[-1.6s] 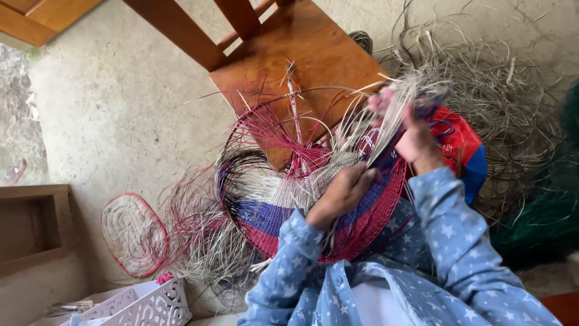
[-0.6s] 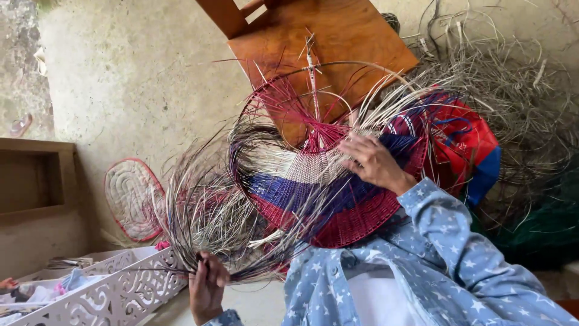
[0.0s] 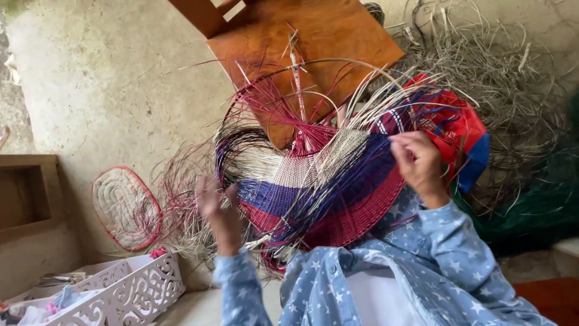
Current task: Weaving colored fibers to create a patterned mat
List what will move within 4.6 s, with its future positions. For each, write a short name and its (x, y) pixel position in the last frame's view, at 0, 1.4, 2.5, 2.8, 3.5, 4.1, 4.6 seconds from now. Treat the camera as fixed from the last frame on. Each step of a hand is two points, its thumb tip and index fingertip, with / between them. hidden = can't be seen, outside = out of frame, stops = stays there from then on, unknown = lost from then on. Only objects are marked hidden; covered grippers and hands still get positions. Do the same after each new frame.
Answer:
round striped woven mat on hoop frame: (309, 158) (310, 150) (314, 151) (312, 150) (313, 151) (317, 148) (320, 143)
long thin red fiber strand: hidden (430, 189) (415, 204) (413, 208) (417, 204) (418, 202) (430, 196)
left hand: (234, 185)/(210, 175) (367, 182)/(364, 166) (422, 152)/(417, 135) (415, 141)/(414, 130) (419, 150)/(408, 132) (419, 147)/(410, 127) (427, 150)/(417, 127)
right hand: (392, 144)/(389, 139) (434, 12)/outside (413, 120)/(415, 116) (410, 123)/(413, 115) (414, 126)/(407, 123) (465, 122)/(469, 120) (492, 119)/(481, 125)

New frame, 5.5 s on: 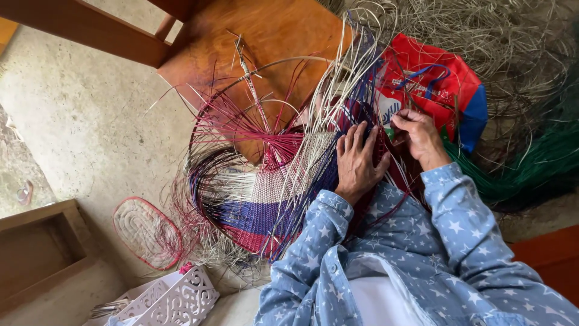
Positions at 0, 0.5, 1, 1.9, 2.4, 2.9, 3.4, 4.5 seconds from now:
round striped woven mat on hoop frame: (282, 167) (282, 167) (283, 165) (282, 165) (284, 163) (284, 155) (300, 149) (300, 152)
long thin red fiber strand: (402, 197) (385, 173) (374, 124) (301, 133) (286, 140) (390, 109) (399, 113) (398, 115)
left hand: (388, 154)/(377, 127) (378, 152)/(373, 138) (367, 131)/(365, 135) (233, 138)/(231, 137) (184, 167)/(176, 185) (391, 109)/(396, 103) (390, 121)/(391, 108) (391, 117)/(393, 107)
right hand: (390, 115)/(392, 114) (362, 131)/(363, 132) (369, 127)/(369, 125) (382, 126)/(382, 124) (382, 121)/(384, 119) (383, 121)/(387, 118) (390, 117)/(391, 117) (392, 117)/(393, 120)

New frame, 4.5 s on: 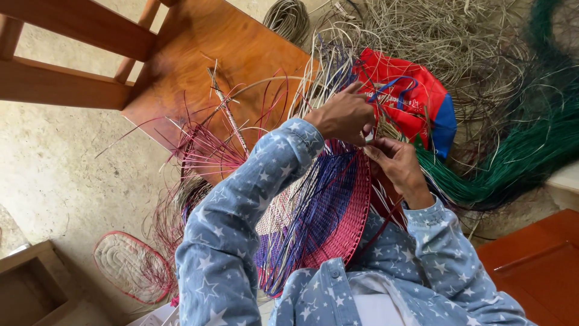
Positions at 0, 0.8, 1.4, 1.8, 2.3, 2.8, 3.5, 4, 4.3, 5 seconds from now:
round striped woven mat on hoop frame: (276, 186) (273, 183) (277, 177) (276, 171) (276, 170) (277, 168) (272, 173) stops
long thin red fiber strand: (369, 141) (362, 138) (391, 208) (362, 135) (368, 136) (375, 133) (270, 150) (302, 122) (368, 135) (469, 118)
left hand: (363, 144)/(364, 132) (358, 133)/(361, 122) (363, 139)/(359, 125) (360, 143)/(355, 130) (356, 145)/(355, 135) (351, 142)/(355, 136) (346, 151)/(347, 143) (348, 155)/(354, 143) (346, 152)/(349, 141) (349, 147)/(344, 131)
right hand: (363, 145)/(365, 146) (387, 121)/(378, 124) (471, 115)/(460, 110) (359, 144)/(355, 141) (363, 142)/(359, 142) (371, 135)/(366, 139) (288, 179)/(284, 188) (315, 169)/(311, 167) (368, 136)/(363, 152) (549, 90)/(538, 89)

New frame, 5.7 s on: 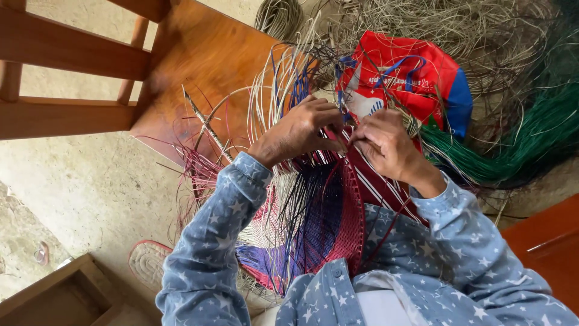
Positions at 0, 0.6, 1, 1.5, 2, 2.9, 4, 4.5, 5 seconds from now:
round striped woven mat on hoop frame: (269, 186) (272, 184) (272, 183) (271, 182) (272, 186) (269, 185) (265, 189) (268, 201) (268, 209)
long thin red fiber strand: (355, 127) (369, 135) (377, 125) (294, 153) (348, 140) (349, 129) (362, 136) (276, 180) (253, 189)
left hand: (347, 152)/(340, 134) (350, 150)/(344, 132) (353, 149)/(347, 130) (350, 154)/(348, 136) (345, 136)/(346, 128) (343, 129)/(347, 121) (363, 149)/(362, 144) (185, 211)/(202, 210) (129, 220)/(129, 210)
right hand: (354, 140)/(355, 141) (377, 138)/(371, 146) (378, 128)/(372, 134) (284, 190)/(283, 193) (355, 132)/(360, 150) (355, 135)/(347, 143) (362, 161)/(369, 140) (362, 156)/(360, 137) (357, 157)/(353, 140)

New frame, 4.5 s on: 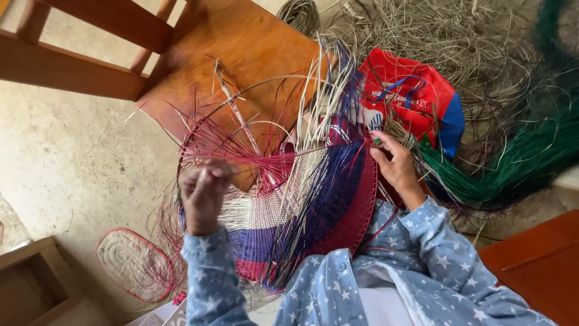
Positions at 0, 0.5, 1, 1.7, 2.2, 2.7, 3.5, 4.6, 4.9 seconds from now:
long thin red fiber strand: (299, 153) (269, 164) (272, 162) (328, 130) (368, 139) (355, 137) (314, 152) (294, 148) (294, 149)
left hand: (205, 171)/(221, 173) (140, 178)/(142, 166) (182, 169)/(189, 162) (310, 134)/(311, 126) (363, 139)/(357, 142) (336, 148)/(335, 148) (275, 158)/(272, 157) (285, 149)/(286, 147) (283, 149)/(285, 149)
right hand: (373, 149)/(374, 131) (368, 150)/(366, 133) (370, 150)/(368, 136) (367, 153)/(367, 137) (365, 154)/(366, 137) (368, 153)/(370, 136) (375, 155)/(373, 139) (299, 148)/(300, 149) (299, 149)/(298, 149)

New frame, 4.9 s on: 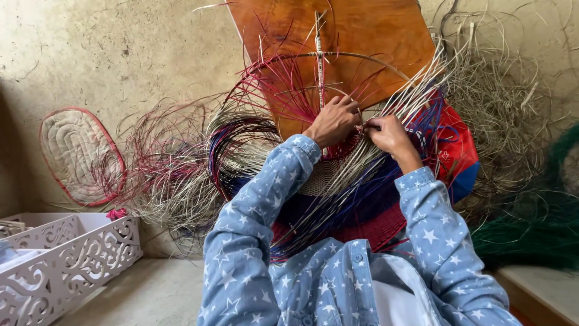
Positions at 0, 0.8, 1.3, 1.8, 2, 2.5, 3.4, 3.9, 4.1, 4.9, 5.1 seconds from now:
round striped woven mat on hoop frame: (326, 158) (326, 159) (327, 159) (325, 158) (322, 158) (321, 162) (346, 161) (355, 167) (356, 172) (354, 184) (354, 189)
long thin red fiber strand: (362, 127) (183, 103) (316, 121) (365, 132) (366, 133) (341, 131) (244, 116) (253, 128) (251, 131) (257, 165) (258, 173)
left hand: (354, 121)/(355, 121) (111, 98)/(118, 94) (289, 119)/(290, 116) (357, 130)/(353, 129) (354, 131)/(353, 125) (321, 129)/(321, 127) (230, 116)/(229, 117) (238, 124)/(236, 127) (233, 129)/(231, 131) (244, 170)/(244, 171) (243, 179)/(245, 179)
right hand: (364, 130)/(360, 129) (363, 127)/(362, 131) (365, 127)/(363, 126) (446, 138)/(446, 128) (437, 165)/(446, 150) (430, 168)/(439, 154) (454, 163)/(460, 145) (479, 139)/(482, 126) (402, 142)/(399, 134) (266, 208)/(249, 196) (275, 218)/(250, 196)

